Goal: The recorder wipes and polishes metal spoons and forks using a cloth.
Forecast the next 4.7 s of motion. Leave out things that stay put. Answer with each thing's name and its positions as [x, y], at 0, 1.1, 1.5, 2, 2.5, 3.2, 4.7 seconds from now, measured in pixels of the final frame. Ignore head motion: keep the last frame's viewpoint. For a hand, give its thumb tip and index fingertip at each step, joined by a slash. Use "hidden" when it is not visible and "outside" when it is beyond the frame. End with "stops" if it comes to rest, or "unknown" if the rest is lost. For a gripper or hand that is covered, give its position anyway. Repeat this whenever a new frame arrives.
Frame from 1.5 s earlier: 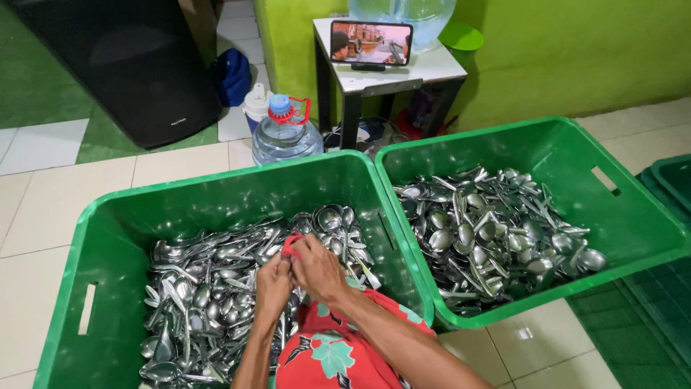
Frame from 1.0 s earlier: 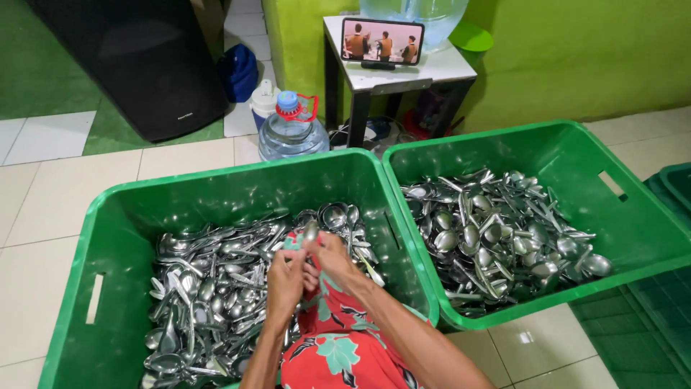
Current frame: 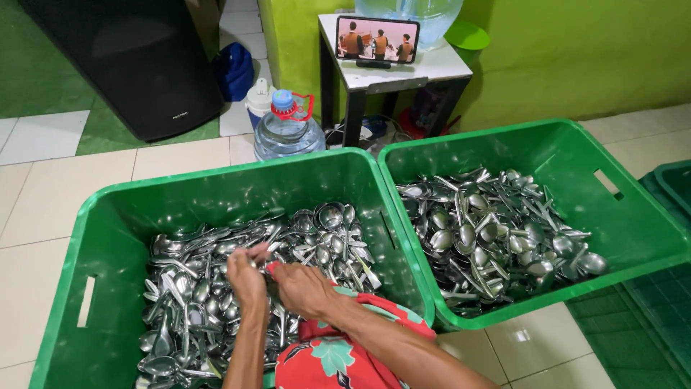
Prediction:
red floral cloth: [337, 344] [356, 353] [339, 353] [353, 335] [335, 338] [338, 341] [336, 344]
left hand: [237, 252]/[250, 250] [376, 206]/[372, 191] [290, 241]/[296, 235] [271, 244]/[267, 243] [274, 250]/[263, 245] [299, 265]/[300, 272] [295, 276]/[309, 280]
right hand: [283, 284]/[282, 280] [306, 300]/[311, 302] [309, 311]/[315, 305] [308, 316]/[307, 310] [297, 282]/[303, 279] [313, 242]/[305, 239] [298, 259]/[299, 257]

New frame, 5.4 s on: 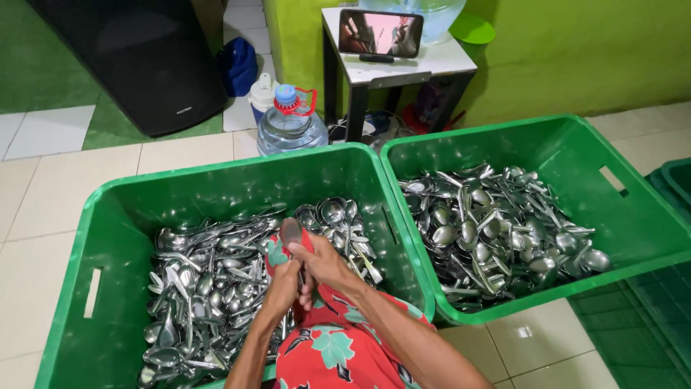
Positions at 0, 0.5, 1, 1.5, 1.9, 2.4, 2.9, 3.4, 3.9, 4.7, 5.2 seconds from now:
metal spoon: [293, 246] [281, 264] [266, 264] [265, 256] [276, 253] [264, 256] [251, 263] [282, 265] [270, 266] [255, 266] [275, 253]
left hand: [298, 256]/[306, 281] [263, 239]/[282, 232] [251, 246]/[267, 236] [234, 246]/[243, 240] [267, 247]/[264, 248] [245, 247]/[249, 244] [234, 248]/[234, 235] [284, 253]/[281, 240] [253, 245]/[275, 250] [222, 253]/[230, 243] [279, 254]/[280, 251]
right hand: [293, 249]/[289, 249] [276, 266]/[294, 281] [277, 280]/[274, 277] [284, 267]/[297, 267] [296, 235]/[287, 234] [280, 274]/[286, 278] [275, 282]/[293, 290] [288, 256]/[294, 263] [287, 262]/[277, 258] [281, 271]/[289, 267] [288, 254]/[282, 244]

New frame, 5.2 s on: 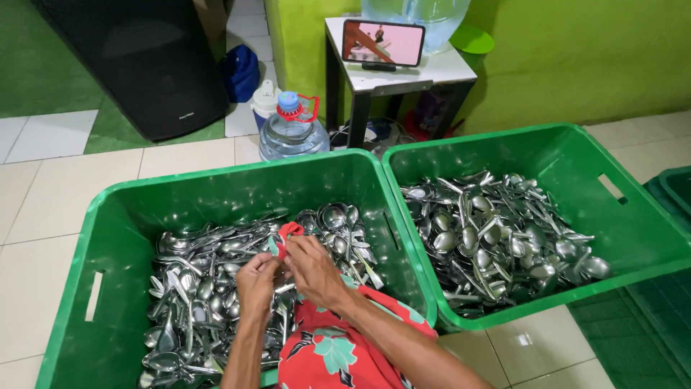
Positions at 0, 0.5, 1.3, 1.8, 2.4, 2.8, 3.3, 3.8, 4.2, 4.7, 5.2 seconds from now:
metal spoon: [276, 263] [269, 263] [273, 254] [263, 258] [267, 278] [266, 270] [282, 266] [262, 259] [269, 264] [227, 265] [285, 259]
left hand: [280, 263]/[281, 260] [255, 254]/[264, 249] [273, 258]/[291, 255] [253, 258]/[267, 248] [251, 256]/[270, 258] [256, 257]/[275, 247] [284, 269]/[296, 271] [252, 248]/[270, 244] [253, 249]/[276, 251] [209, 254]/[236, 255] [288, 255]/[291, 266]
right hand: [289, 263]/[283, 253] [287, 280]/[293, 285] [287, 267]/[286, 270] [283, 279]/[289, 289] [288, 269]/[279, 258] [285, 296]/[278, 295] [295, 256]/[287, 252] [280, 284]/[285, 296] [280, 278]/[290, 291] [292, 278]/[300, 287] [297, 268]/[291, 276]

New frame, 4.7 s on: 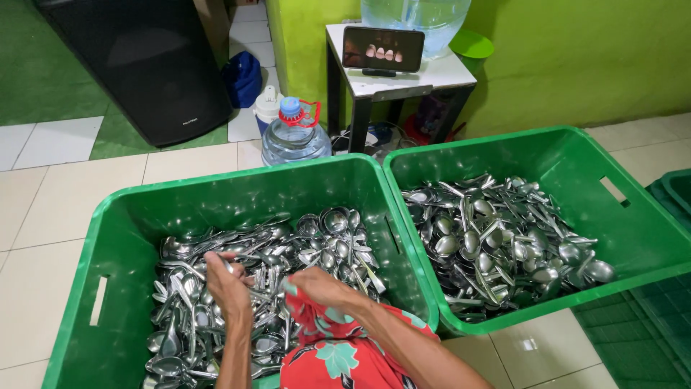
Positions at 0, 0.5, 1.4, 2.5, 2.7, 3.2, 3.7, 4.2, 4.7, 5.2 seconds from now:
red floral cloth: [335, 343] [336, 340] [335, 341] [331, 343] [331, 346] [334, 338] [335, 349] [335, 326] [330, 332] [336, 318]
metal spoon: [228, 267] [286, 261] [274, 268] [277, 262] [254, 268] [242, 269] [298, 220] hidden hidden hidden
left hand: [210, 256]/[237, 256] [288, 256]/[291, 268] [262, 258]/[279, 264] [265, 258]/[283, 247] [234, 256]/[259, 250] [226, 259]/[243, 261] [288, 228]/[297, 216] [300, 255]/[303, 272] [281, 253]/[284, 252] [240, 274]/[241, 269]
right hand: [292, 279]/[301, 288] [297, 269]/[291, 277] [298, 268]/[284, 255] [282, 276]/[279, 275] [275, 298]/[282, 301] [301, 263]/[297, 269] [300, 280]/[303, 281] [314, 248]/[311, 239] [310, 244]/[311, 248] [324, 230]/[331, 229]

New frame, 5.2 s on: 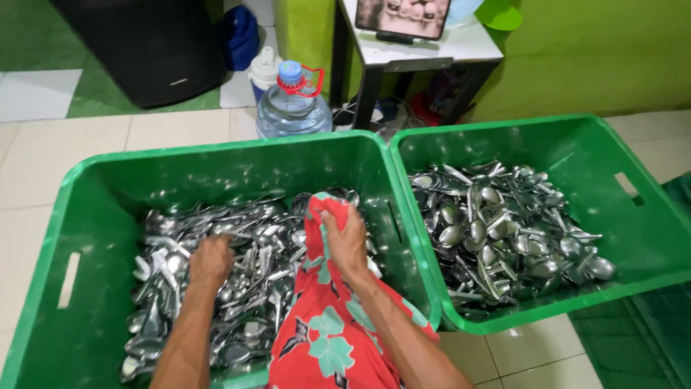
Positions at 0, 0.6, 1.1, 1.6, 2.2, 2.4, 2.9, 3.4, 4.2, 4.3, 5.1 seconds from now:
red floral cloth: [329, 308] [336, 305] [326, 310] [327, 310] [330, 320] [330, 325] [331, 329] [330, 325] stops
metal spoon: hidden hidden [261, 262] [271, 273] [269, 237] [277, 258] [292, 264] [296, 249] [290, 237] [295, 239] [303, 247]
left hand: [228, 250]/[230, 245] [238, 231]/[235, 225] [258, 260]/[259, 255] [278, 294]/[281, 278] [267, 267]/[280, 271] [275, 268]/[286, 275] [288, 280]/[294, 287] [286, 278]/[296, 289] [282, 268]/[295, 280] [287, 270]/[297, 284] [292, 275]/[298, 290]
right hand: [321, 213]/[328, 212] [318, 218]/[322, 222] [323, 223]/[331, 216] [316, 230]/[317, 222] [311, 239]/[311, 224] [295, 252]/[297, 240] [301, 240]/[307, 231] [322, 223]/[326, 215] [312, 233]/[300, 234] [316, 229]/[310, 222] [319, 221]/[304, 221]

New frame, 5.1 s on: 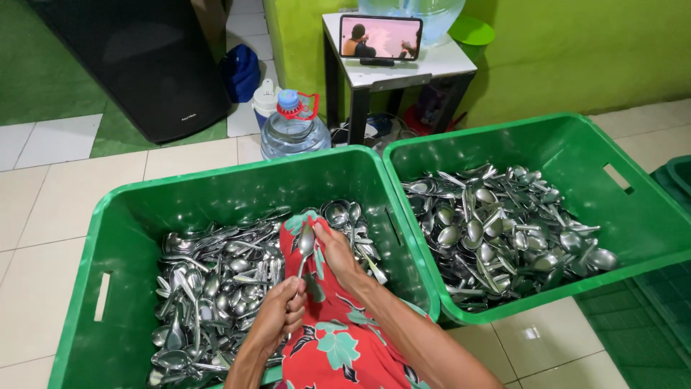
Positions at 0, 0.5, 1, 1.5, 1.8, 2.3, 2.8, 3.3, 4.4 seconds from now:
red floral cloth: [333, 319] [331, 324] [334, 323] [333, 330] [333, 332] [333, 339] [335, 336] stops
metal spoon: [304, 252] [297, 236] [283, 236] [277, 253] [281, 260] [248, 278] [224, 239] [292, 254] [283, 262]
left hand: [295, 278]/[302, 292] [290, 270]/[300, 281] [275, 255]/[279, 268] [266, 241]/[275, 237] [273, 245]/[291, 246] [216, 248]/[236, 246] [243, 259]/[256, 252] [290, 262]/[300, 279] [283, 266]/[292, 270]
right hand: [318, 227]/[304, 229] [299, 249]/[298, 259] [296, 250]/[295, 257] [283, 269]/[284, 275] [285, 269]/[297, 277] [277, 291]/[288, 300] [289, 274]/[301, 286] [296, 240]/[301, 238] [296, 246]/[283, 227]

